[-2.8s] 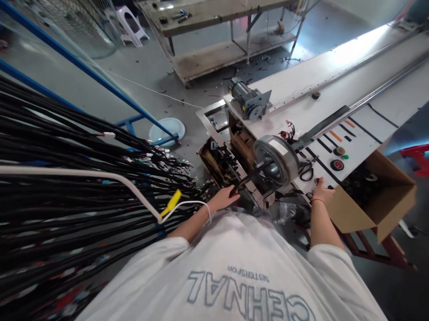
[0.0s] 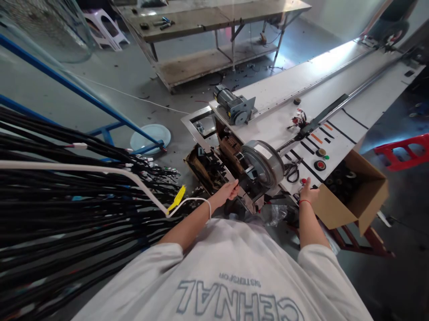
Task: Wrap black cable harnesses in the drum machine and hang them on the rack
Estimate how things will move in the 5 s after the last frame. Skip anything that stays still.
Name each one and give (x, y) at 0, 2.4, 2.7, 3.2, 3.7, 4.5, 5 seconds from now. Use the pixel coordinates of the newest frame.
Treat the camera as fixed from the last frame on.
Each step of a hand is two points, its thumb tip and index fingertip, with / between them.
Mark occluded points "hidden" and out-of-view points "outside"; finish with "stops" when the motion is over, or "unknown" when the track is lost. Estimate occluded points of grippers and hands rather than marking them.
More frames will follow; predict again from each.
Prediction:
black cable harness: (243, 177) (250, 172) (241, 161) (238, 157) (242, 165) (248, 179) (243, 182)
black scissors: (292, 171) (292, 171) (282, 174) (244, 185) (289, 183) (288, 173) (288, 173)
left hand: (241, 179)/(235, 190) (250, 176)/(245, 172) (245, 163)/(239, 160) (239, 161)/(233, 153) unknown
right hand: (307, 178)/(312, 187) (278, 153)/(276, 155) (286, 180)/(290, 176) (250, 173)/(245, 193) (286, 186)/(288, 189) (317, 159)/(325, 157) (317, 161)/(325, 157)

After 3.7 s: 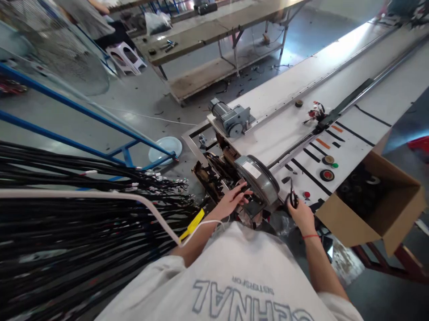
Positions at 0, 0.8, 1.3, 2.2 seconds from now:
black cable harness: (236, 181) (243, 196) (238, 199) (237, 187)
black scissors: (292, 196) (290, 186) stops
right hand: (287, 202)/(290, 205) (326, 168)/(335, 164) (326, 170)/(335, 164) (309, 179)/(313, 170)

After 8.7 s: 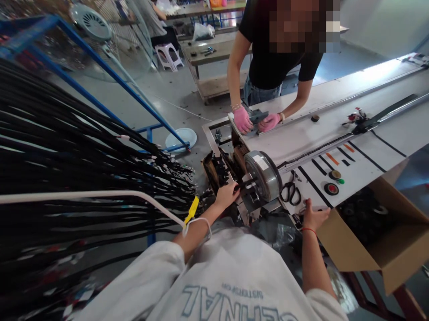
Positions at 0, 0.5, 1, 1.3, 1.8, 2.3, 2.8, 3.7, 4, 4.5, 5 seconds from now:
black cable harness: (243, 185) (230, 200) (224, 199) (219, 198) (222, 198) (230, 191) (239, 187) (232, 191) (231, 191) (237, 187) (228, 193)
left hand: (237, 190)/(237, 187) (219, 211)/(219, 209) unknown

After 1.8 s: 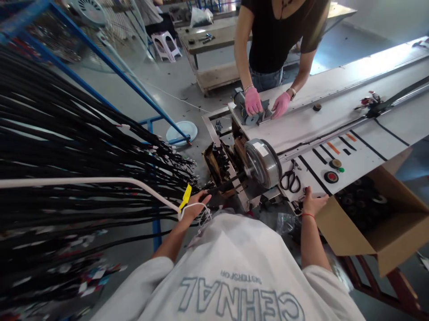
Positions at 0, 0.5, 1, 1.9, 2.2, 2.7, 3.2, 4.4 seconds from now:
black cable harness: (223, 185) (231, 179) (240, 175) (233, 179) (231, 179) (238, 175) (229, 182) (232, 181)
left hand: (210, 196)/(208, 198) (225, 185)/(224, 187) (237, 177)/(237, 182) (224, 192)/(222, 197) (231, 183)/(228, 188) (240, 178)/(239, 182) (218, 194)/(217, 195) (220, 190)/(219, 192)

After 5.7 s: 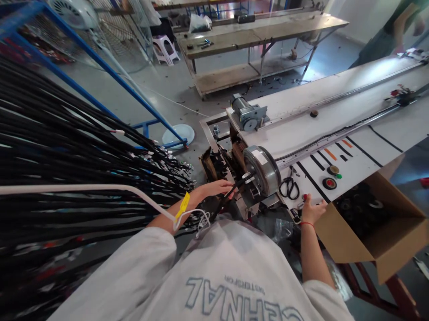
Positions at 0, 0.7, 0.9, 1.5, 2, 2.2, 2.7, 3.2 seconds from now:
left hand: (235, 190)/(235, 193) (231, 188)/(233, 196) (230, 188)/(230, 201) (237, 180)/(237, 191) (238, 181)/(238, 190) (235, 198)/(233, 199) (230, 189)/(231, 190) (236, 190)/(237, 192)

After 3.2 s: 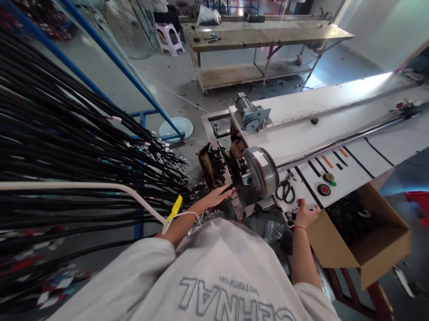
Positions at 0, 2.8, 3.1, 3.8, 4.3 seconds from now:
black cable harness: (233, 185) (246, 172) (245, 170) (240, 174) (245, 181)
left hand: (234, 189)/(234, 191) (243, 173)/(244, 177) (245, 170)/(246, 173) (238, 177)/(239, 176) (247, 186)/(243, 180)
right hand: (305, 199)/(316, 204) (268, 149)/(261, 163) (282, 172)/(270, 176) (274, 170)/(269, 176) (278, 147)/(267, 156)

